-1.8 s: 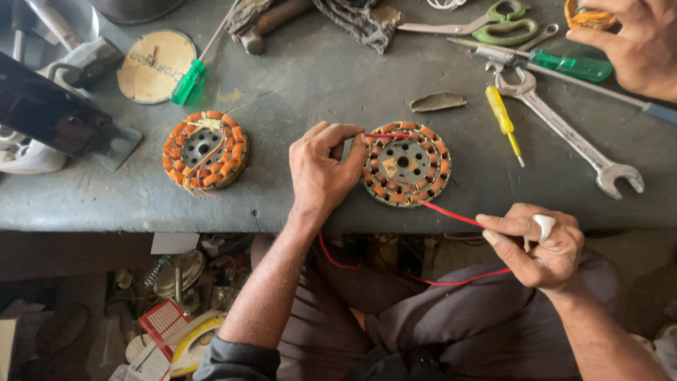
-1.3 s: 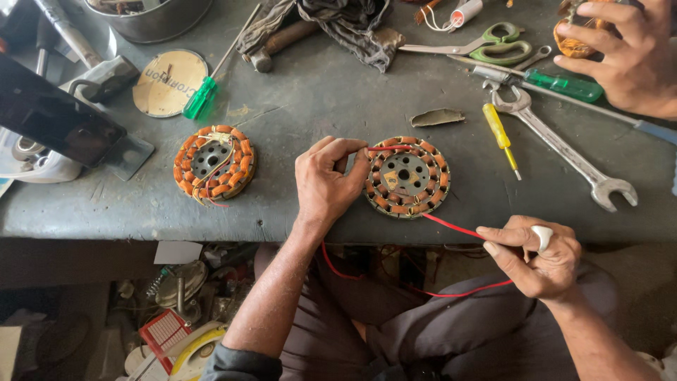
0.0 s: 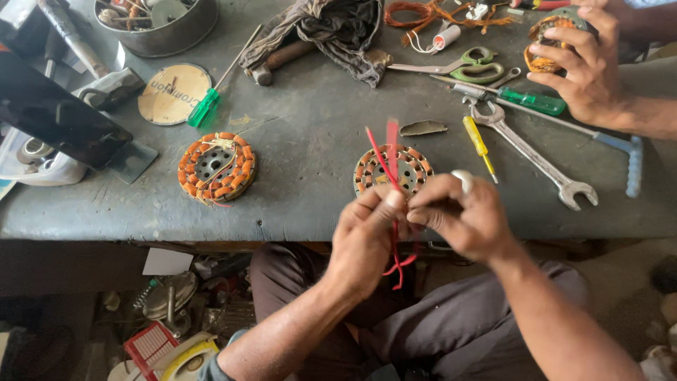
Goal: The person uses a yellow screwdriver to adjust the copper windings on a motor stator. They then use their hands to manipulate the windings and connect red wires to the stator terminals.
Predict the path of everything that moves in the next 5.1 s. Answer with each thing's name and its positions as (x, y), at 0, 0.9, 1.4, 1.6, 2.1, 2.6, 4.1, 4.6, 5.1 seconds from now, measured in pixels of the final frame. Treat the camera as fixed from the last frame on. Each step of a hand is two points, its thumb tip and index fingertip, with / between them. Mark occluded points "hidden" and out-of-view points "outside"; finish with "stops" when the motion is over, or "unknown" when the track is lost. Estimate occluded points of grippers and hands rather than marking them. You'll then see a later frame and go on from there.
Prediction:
red test lead wire: (397, 217) (333, 169) (335, 172) (337, 172) (336, 173) (336, 179) (341, 181) (381, 199) (324, 223)
red test lead wire: (406, 217) (339, 176) (339, 179) (341, 180) (340, 180) (340, 186) (346, 188) (434, 203) (479, 229)
gray sandpaper strip: (423, 128) (423, 156) (426, 162) (428, 161) (410, 146) (406, 154) (419, 130) stops
left hand: (388, 192)/(401, 198) (322, 150)/(331, 149) (323, 151)/(333, 150) (325, 151)/(334, 150) (323, 152)/(332, 149) (323, 152)/(331, 151) (331, 158)/(335, 155) (382, 190)/(385, 192) (335, 149)/(338, 143)
right hand: (419, 206)/(423, 201) (409, 141)/(407, 128) (418, 144)/(418, 137) (420, 152)/(417, 140) (396, 144)/(389, 140) (388, 154)/(389, 151) (420, 97)/(426, 96) (437, 213)/(447, 196) (474, 228)/(468, 221)

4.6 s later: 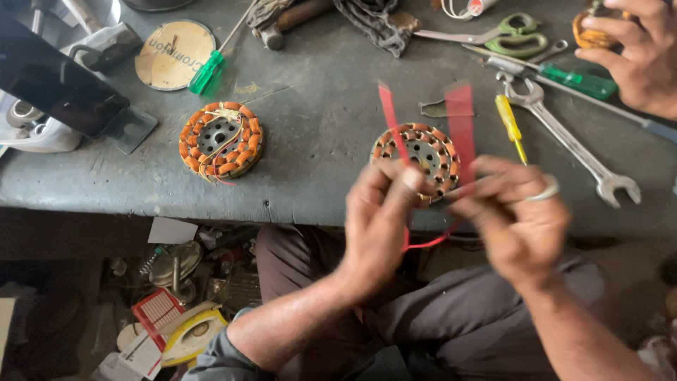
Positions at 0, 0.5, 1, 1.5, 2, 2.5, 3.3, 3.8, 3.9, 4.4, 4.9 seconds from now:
red test lead wire: (407, 185) (341, 208) (341, 205) (341, 205) (343, 211) stops
red test lead wire: (465, 190) (509, 219) (505, 217) (505, 217) (506, 219) (514, 212) (516, 212) (502, 223) (503, 222) (503, 216) (504, 216)
left hand: (411, 176)/(412, 178) (354, 128)/(358, 121) (360, 137)/(363, 129) (360, 139)/(365, 132) (366, 146)/(366, 136) stops
right hand: (468, 202)/(482, 184) (504, 218)/(498, 211) (503, 219)/(496, 209) (501, 218)/(494, 210) (499, 219)/(494, 210) (509, 214)/(505, 206) (515, 212)/(510, 203) (500, 220)/(496, 214) stops

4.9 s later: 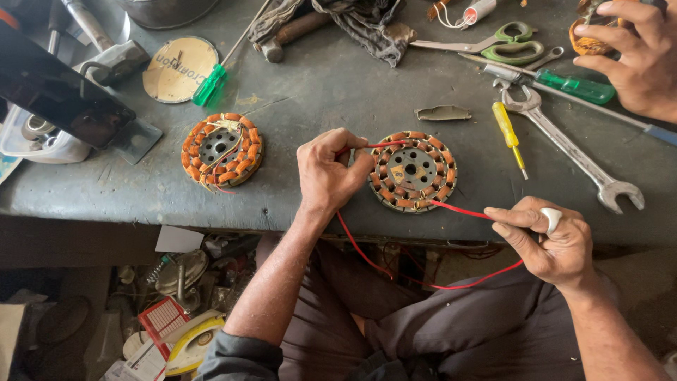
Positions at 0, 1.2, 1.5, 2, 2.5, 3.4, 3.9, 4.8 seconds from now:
left hand: (360, 151)/(360, 143) (362, 153)/(363, 144) (363, 154)/(364, 150) (363, 155)/(363, 153) (363, 154)/(365, 149) (362, 152)/(365, 146) (370, 163)/(363, 166) (370, 177)/(374, 176)

